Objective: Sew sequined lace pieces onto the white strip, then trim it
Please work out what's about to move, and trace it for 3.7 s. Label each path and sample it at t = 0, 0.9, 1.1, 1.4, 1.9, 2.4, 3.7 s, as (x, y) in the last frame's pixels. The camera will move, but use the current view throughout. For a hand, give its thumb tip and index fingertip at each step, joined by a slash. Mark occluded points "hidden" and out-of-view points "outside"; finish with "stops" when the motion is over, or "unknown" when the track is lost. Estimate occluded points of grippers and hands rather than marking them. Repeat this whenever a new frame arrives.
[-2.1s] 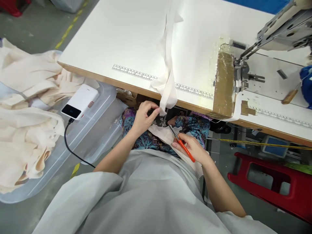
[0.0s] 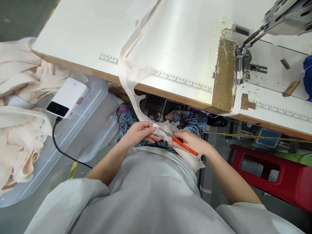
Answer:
orange-handled scissors: (177, 140) (175, 141) (174, 141) (174, 141) (172, 131) (173, 133) (168, 135)
left hand: (161, 127)/(157, 132) (161, 128)/(155, 132) (161, 129)/(155, 132) (162, 129)/(156, 133) (164, 130)/(160, 130) (162, 131)/(157, 135) (156, 132)/(154, 135)
right hand: (167, 144)/(181, 144) (165, 142)/(180, 143) (163, 141)/(178, 143) (164, 142)/(179, 145) (159, 137)/(164, 134) (160, 135)/(162, 135) (155, 138)/(157, 134)

